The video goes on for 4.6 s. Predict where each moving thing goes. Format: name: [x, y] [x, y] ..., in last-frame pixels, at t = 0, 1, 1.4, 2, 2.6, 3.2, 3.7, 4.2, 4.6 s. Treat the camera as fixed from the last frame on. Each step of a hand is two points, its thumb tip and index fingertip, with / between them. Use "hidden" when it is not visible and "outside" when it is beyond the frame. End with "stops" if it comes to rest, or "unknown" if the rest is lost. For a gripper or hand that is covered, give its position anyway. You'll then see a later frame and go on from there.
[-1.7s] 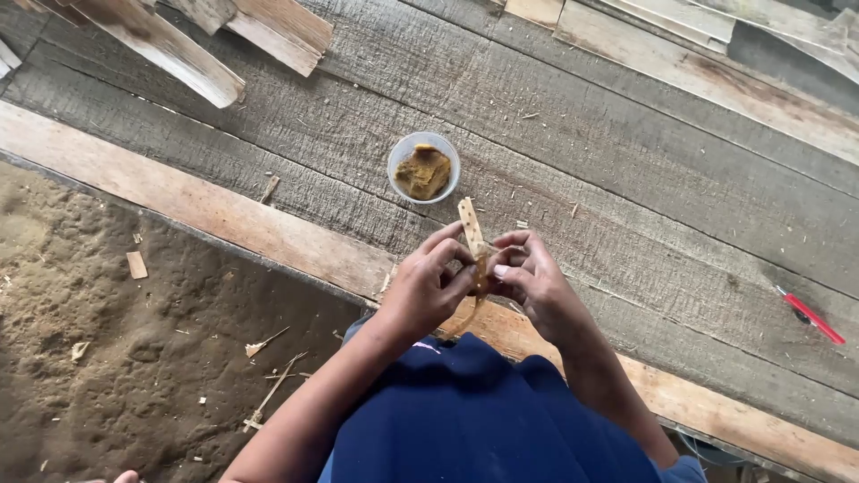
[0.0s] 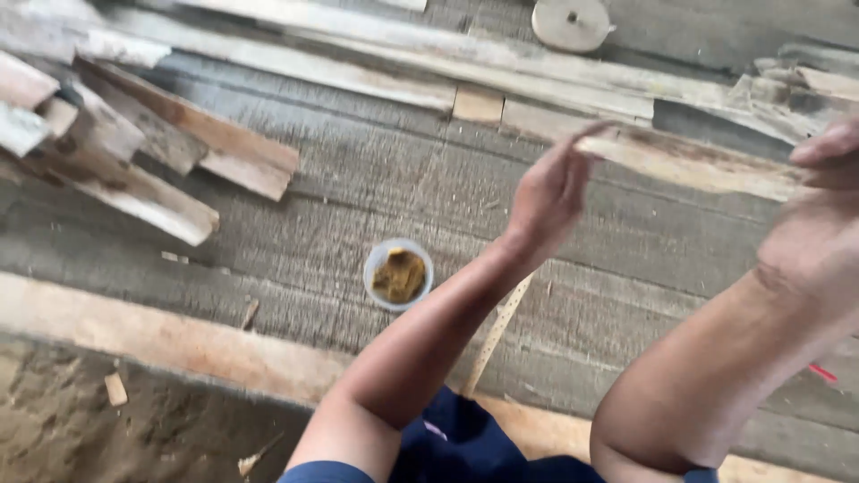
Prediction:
perforated brown paper tape strip: [499, 329] [445, 160] [444, 157] [451, 178] [458, 123] [432, 101] [419, 117] [401, 180] [398, 178]
left hand: [579, 145]/[597, 119] [434, 116]/[445, 83] [438, 106]/[446, 65] [452, 113]/[462, 92] [451, 92]/[468, 80] [418, 122]/[426, 120] [409, 116]/[410, 127] stops
right hand: outside [466, 99]/[467, 106] [460, 98]/[461, 105] [466, 112]/[467, 119] [480, 62]/[483, 53] [478, 48]/[480, 42] [468, 92]/[473, 90] [469, 100]/[484, 97] [465, 96]/[483, 95]

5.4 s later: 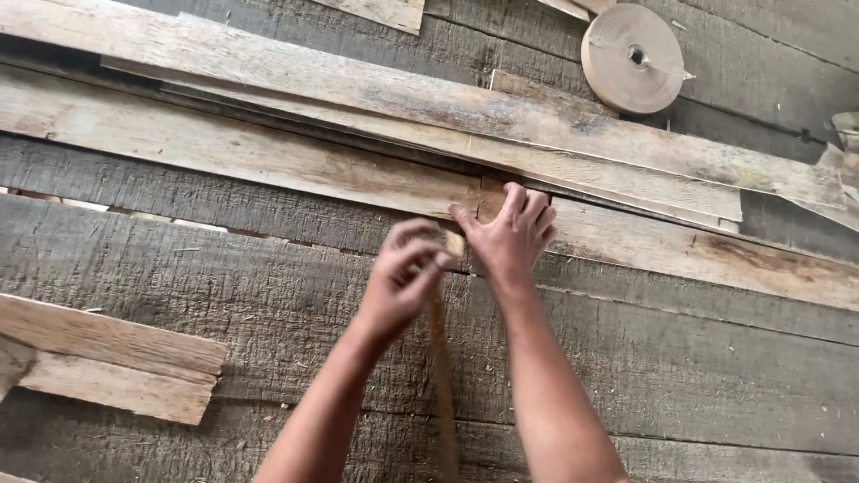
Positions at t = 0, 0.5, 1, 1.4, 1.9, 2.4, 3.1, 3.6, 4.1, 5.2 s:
perforated brown paper tape strip: [440, 349] [422, 315] [448, 360] [603, 296] [611, 324] [561, 354] [584, 362] [571, 351] [561, 351] [541, 379]
left hand: [447, 265]/[452, 264] [418, 236]/[423, 231] [484, 277]/[493, 261] [597, 329]/[594, 317] [574, 275]/[568, 286] [627, 284]/[612, 283] [548, 254]/[546, 209] [548, 243]/[548, 189] [539, 214]/[541, 180] [548, 254]/[558, 219]
right hand: [459, 209]/[507, 192] [446, 114]/[478, 61] [522, 221]/[474, 237] [619, 270]/[620, 274] [652, 353]/[656, 351] [625, 313]/[620, 309] [604, 240]/[605, 238] [578, 241]/[578, 240] [555, 234]/[552, 235] [567, 225]/[568, 227]

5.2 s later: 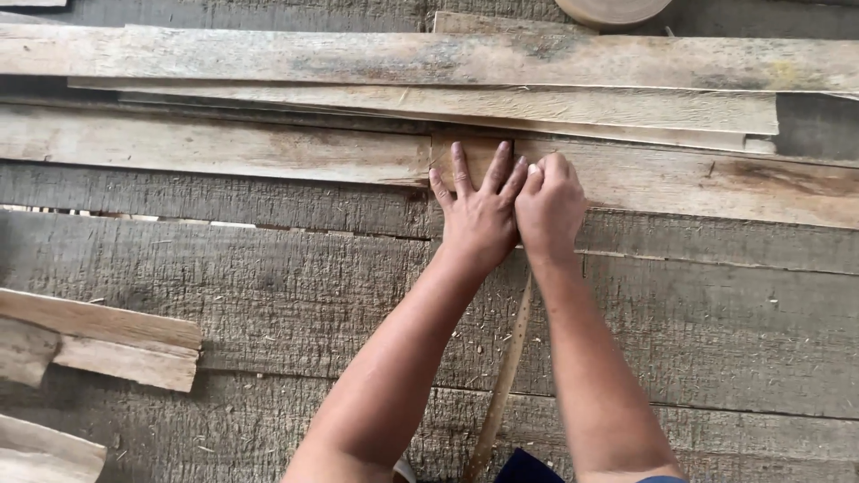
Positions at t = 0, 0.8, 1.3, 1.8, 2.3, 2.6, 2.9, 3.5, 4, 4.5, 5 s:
perforated brown paper tape strip: [517, 342] [486, 323] [471, 351] [447, 343] [448, 329] [448, 323] [441, 380] [440, 323] [421, 402] outside outside
left hand: [513, 207]/[525, 167] [509, 240]/[507, 237] [489, 230]/[494, 234] [471, 204]/[473, 209] [467, 204]/[470, 212] [470, 208]/[471, 213] [503, 251]/[502, 251] [467, 220]/[467, 210] [456, 294]/[459, 279] outside outside
right hand: [542, 172]/[543, 174] [539, 164]/[553, 159] [532, 164]/[539, 166] [523, 160]/[539, 163] [514, 165]/[535, 162] [495, 172]/[531, 161] [495, 171]/[535, 160] [471, 85]/[500, 33] [541, 247]/[524, 243] outside outside

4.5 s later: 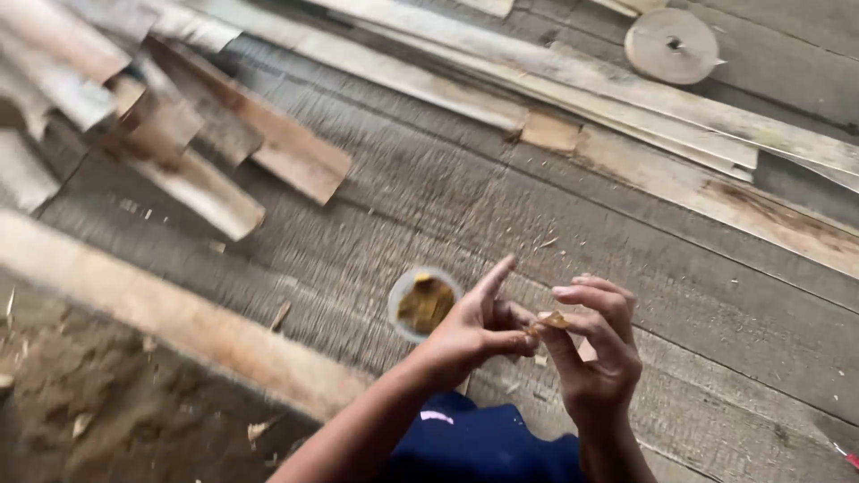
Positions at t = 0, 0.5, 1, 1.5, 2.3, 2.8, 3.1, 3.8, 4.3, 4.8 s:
perforated brown paper tape strip: [544, 326] [473, 347] [431, 281] [413, 307] [439, 482] [469, 470] outside outside outside outside
left hand: [534, 340]/[520, 266] [415, 429]/[418, 430] [395, 333]/[385, 315] [377, 351]/[371, 332] outside outside outside/[417, 482] outside outside outside
right hand: [544, 316]/[547, 321] [549, 255]/[557, 260] [450, 294]/[451, 281] [414, 353]/[405, 321] [510, 398]/[496, 418] outside outside outside outside outside

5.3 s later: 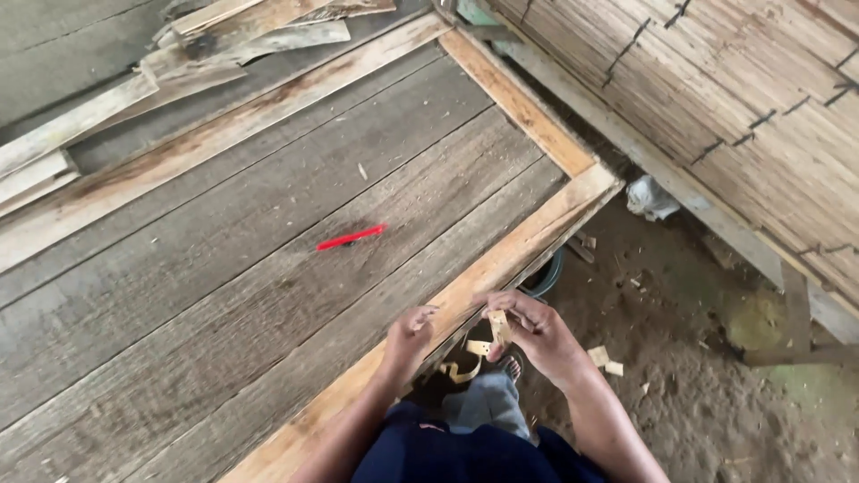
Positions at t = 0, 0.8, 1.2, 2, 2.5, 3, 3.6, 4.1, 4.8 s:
perforated brown paper tape strip: [483, 346] [647, 189] [632, 156] [598, 189] [597, 166] [589, 160] [613, 181] [598, 85] [447, 36]
left hand: [432, 323]/[437, 311] [507, 181]/[482, 159] [461, 59]/[447, 59] [577, 197]/[574, 177] [581, 163]/[568, 142] [580, 167]/[564, 142] [563, 153]/[556, 139] [486, 108]/[471, 91] [421, 58]/[407, 48]
right hand: [495, 319]/[486, 320] [644, 170]/[636, 176] [633, 131]/[631, 142] [594, 177]/[591, 185] [600, 166]/[603, 166] [593, 175]/[601, 164] [602, 160]/[600, 169] [575, 39]/[575, 46] [445, 53]/[450, 40]

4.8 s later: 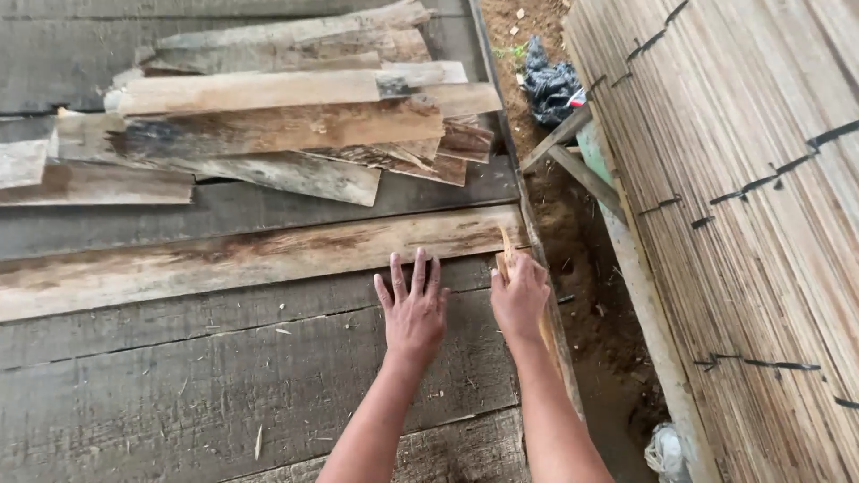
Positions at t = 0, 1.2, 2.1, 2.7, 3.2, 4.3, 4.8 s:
perforated brown paper tape strip: [510, 255] [527, 267] outside outside outside outside outside
left hand: [446, 292]/[437, 260] [446, 291]/[435, 258] outside outside outside outside outside
right hand: [495, 276]/[512, 263] [503, 294]/[530, 285] outside outside outside outside outside

